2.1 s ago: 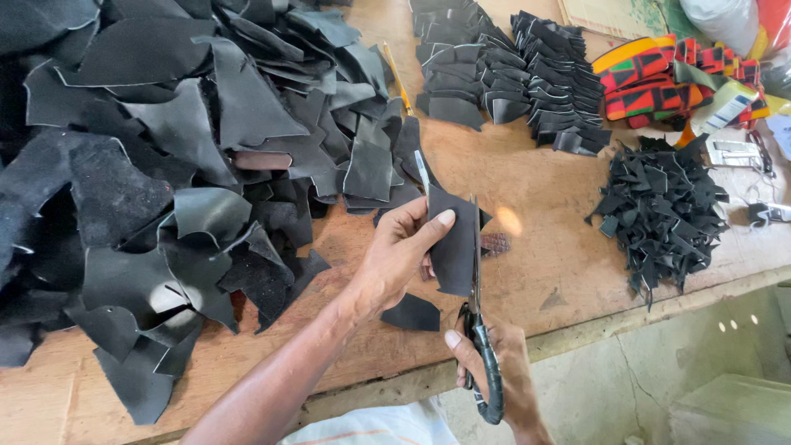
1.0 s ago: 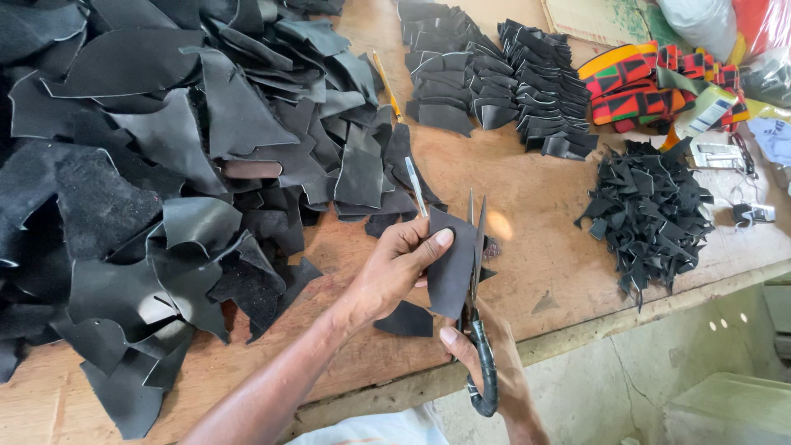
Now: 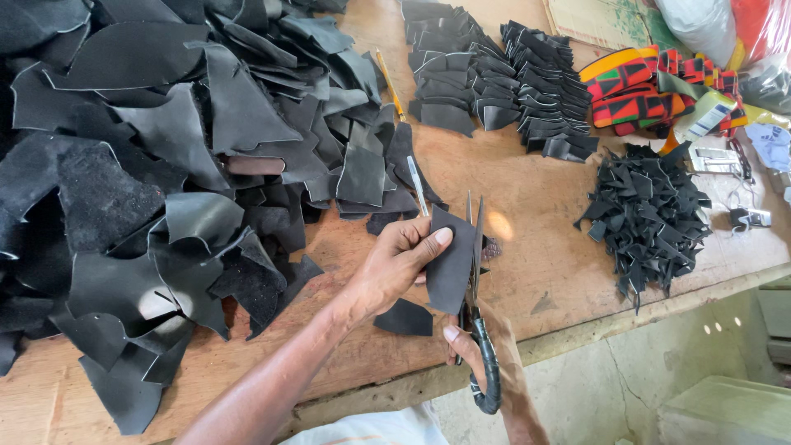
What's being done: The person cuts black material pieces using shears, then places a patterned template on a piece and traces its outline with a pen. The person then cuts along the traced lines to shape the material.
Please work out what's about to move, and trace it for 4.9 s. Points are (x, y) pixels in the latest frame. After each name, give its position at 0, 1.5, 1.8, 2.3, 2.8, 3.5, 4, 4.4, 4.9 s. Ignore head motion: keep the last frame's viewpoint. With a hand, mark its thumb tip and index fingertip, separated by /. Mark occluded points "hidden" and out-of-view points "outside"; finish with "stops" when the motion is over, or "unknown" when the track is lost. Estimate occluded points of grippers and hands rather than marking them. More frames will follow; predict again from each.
small shaped black leather piece: (450, 260) (447, 270) (450, 274) (448, 272) (449, 278) (453, 278) (457, 288) (466, 296) (476, 301)
left hand: (449, 233)/(466, 243) (457, 247)/(465, 254) (460, 248)/(474, 257) (457, 249)/(470, 256) (459, 253)/(473, 260) (465, 255)/(469, 231) (458, 253)/(456, 245) (456, 265)/(458, 259) (458, 273)/(453, 274)
right hand: (448, 328)/(448, 327) (450, 333)/(456, 329) (456, 330)/(459, 324) (456, 329)/(465, 330) (457, 329)/(458, 315) (459, 328)/(455, 316) (452, 326)/(449, 307) (449, 321)/(442, 300) (450, 333)/(449, 294)

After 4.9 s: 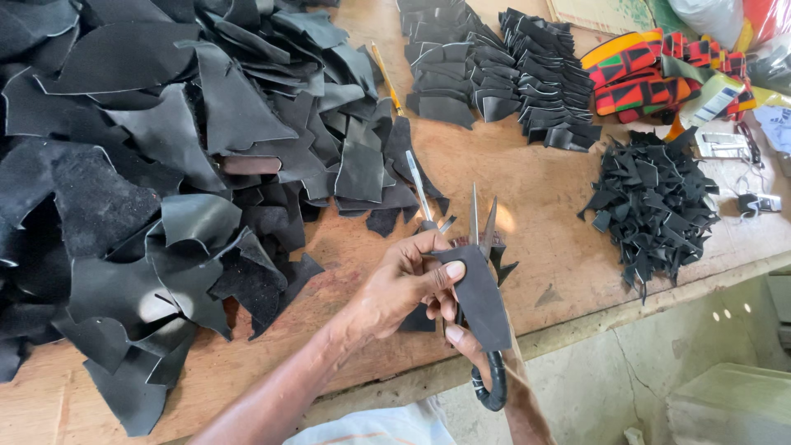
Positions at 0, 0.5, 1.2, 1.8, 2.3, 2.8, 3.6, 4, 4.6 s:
black-handled shears: (482, 299) (515, 240) (497, 235) stops
small shaped black leather piece: (478, 297) (474, 286) (353, 308) (357, 295) (355, 297) (355, 296) (346, 297) (349, 298) (355, 300)
small shaped black leather piece: (414, 319) (414, 319) (414, 319) (408, 308) (407, 300) (405, 300) (405, 300) (402, 298) (381, 299)
left hand: (459, 269)/(454, 269) (451, 270)/(442, 271) (362, 305)/(356, 283) (356, 314)/(369, 290) (336, 335)/(369, 300) (333, 330)/(369, 300) (354, 342)/(373, 292) (335, 329)/(375, 296) (341, 297)/(354, 288)
right hand: (452, 329)/(452, 289) (501, 268)/(517, 271) (486, 275)/(509, 271) (403, 335)/(395, 309) (400, 321)/(390, 302) (398, 322)/(388, 303) (401, 323)/(390, 301) (399, 325)/(388, 303) (382, 310)/(381, 271)

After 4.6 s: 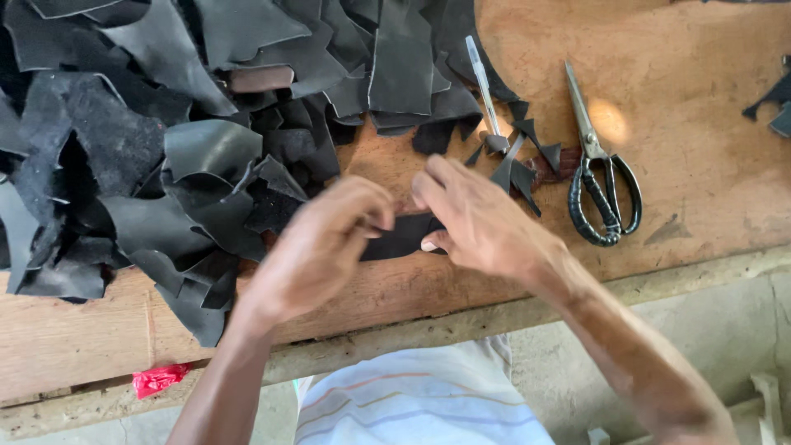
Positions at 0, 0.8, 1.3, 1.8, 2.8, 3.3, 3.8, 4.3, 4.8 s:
small shaped black leather piece: (386, 239) (386, 237) (385, 237) (386, 233) (417, 230) (427, 236) (519, 88) (551, 63) (549, 12)
small shaped black leather piece: (430, 232) (464, 236) (464, 236) (456, 232) (444, 229) (460, 239) (554, 158) (620, 118) (618, 74)
left hand: (370, 235)/(383, 226) (456, 316)/(428, 251) (448, 315)/(431, 254) (409, 289)/(425, 249) (424, 237)/(430, 201) (428, 231)/(418, 221) (514, 136)/(496, 130) (562, 103)/(541, 103) (539, 80)/(560, 56)
right hand: (428, 246)/(425, 203) (563, 139)/(572, 142) (520, 289)/(526, 274) (451, 250)/(454, 212) (444, 249)/(453, 206) (461, 259)/(480, 227) (550, 154)/(564, 129) (609, 98)/(616, 93) (684, 71)/(696, 54)

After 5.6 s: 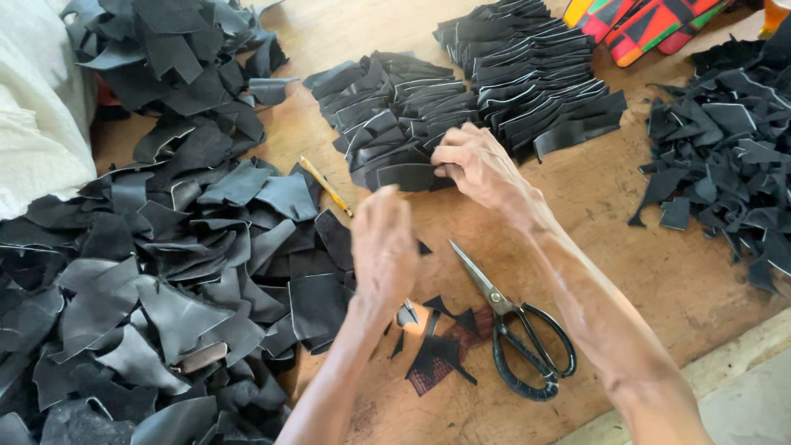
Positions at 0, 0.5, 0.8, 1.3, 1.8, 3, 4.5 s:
small shaped black leather piece: (455, 163) (459, 147) stops
bunch of small black leather trimmings: (438, 346) (438, 346) (438, 346) (438, 346) (438, 346) (425, 345) (424, 337)
left hand: (399, 230)/(404, 202) (438, 214)/(425, 178) (432, 235)/(429, 199) (402, 431)/(397, 393) outside/(389, 396) (374, 360)/(337, 317) (375, 363)/(370, 363)
right hand: (437, 169)/(431, 162) (448, 188)/(438, 165) (448, 195)/(437, 180) (476, 324)/(486, 287) (428, 315)/(428, 291) (435, 339)/(428, 320) (424, 280)/(426, 259)

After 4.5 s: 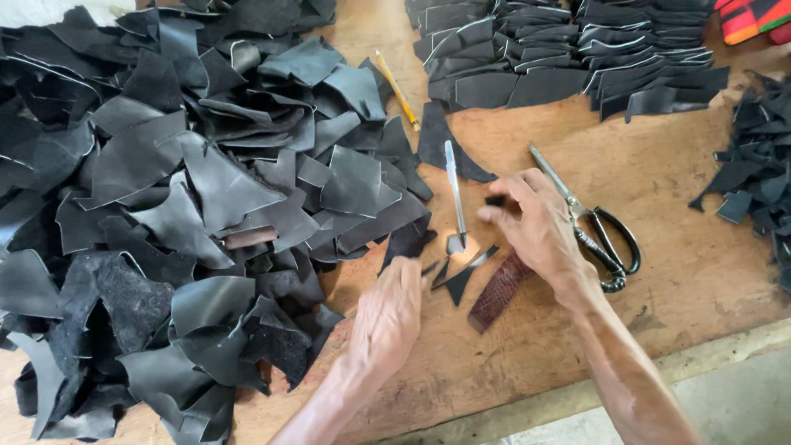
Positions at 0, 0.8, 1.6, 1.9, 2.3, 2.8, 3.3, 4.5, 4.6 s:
brown patterned template strip: (501, 290) (524, 258) stops
bunch of small black leather trimmings: (467, 269) (451, 303) (439, 290) (410, 282) (378, 298) hidden hidden hidden hidden
left hand: (423, 282)/(418, 281) (412, 319)/(411, 315) (420, 323)/(425, 269) (395, 295)/(396, 276) (380, 303)/(390, 287) (479, 302)/(454, 237) (455, 275)/(470, 224) (243, 246)/(262, 217) (237, 253)/(258, 232)
right hand: (486, 213)/(495, 192) (445, 326)/(440, 282) (457, 313)/(439, 277) (434, 292)/(441, 281) (471, 263)/(465, 263) (474, 278)/(446, 253) (634, 175)/(678, 133) (272, 304)/(252, 241) (255, 273)/(245, 237)

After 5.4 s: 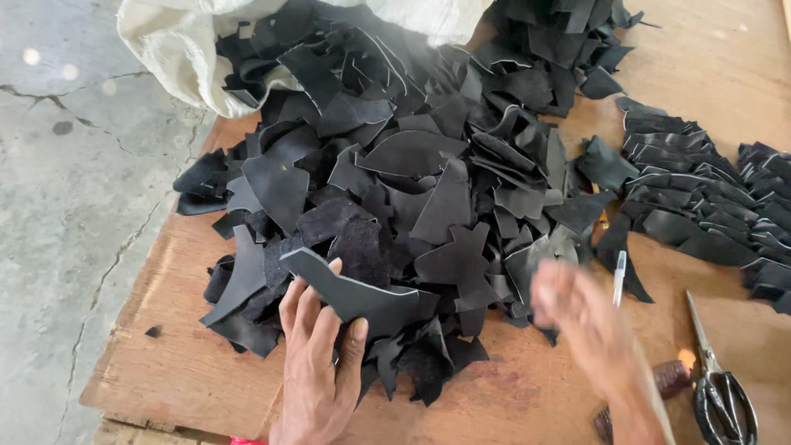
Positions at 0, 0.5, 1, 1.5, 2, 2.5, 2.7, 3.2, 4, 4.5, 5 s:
long tapered black leather scrap: (358, 300) (407, 223) (417, 190) (301, 184) (456, 358) stops
bunch of black leather scraps: (395, 247) (430, 244) (452, 205) (441, 188) (379, 214) stops
oblong black leather scrap: hidden hidden hidden hidden hidden (391, 227) (381, 248) (429, 273) (387, 212) (485, 254) (534, 312)
left hand: (361, 323)/(355, 301) (396, 230)/(390, 228) (409, 203)/(407, 168) (284, 200)/(287, 174) (452, 349)/(445, 325) (432, 363)/(403, 286) (432, 351)/(405, 290) (370, 307)/(326, 269) (368, 279)/(333, 245) (466, 284)/(455, 267) (530, 345)/(534, 302)
right hand: (551, 294)/(546, 271) (510, 255)/(458, 242) (492, 194)/(453, 177) (515, 166)/(483, 140) (504, 222)/(529, 208) (389, 238)/(402, 188) (404, 265)/(388, 242) (466, 307)/(439, 292) (396, 222)/(409, 164) (512, 257)/(510, 233) (534, 348)/(547, 298)

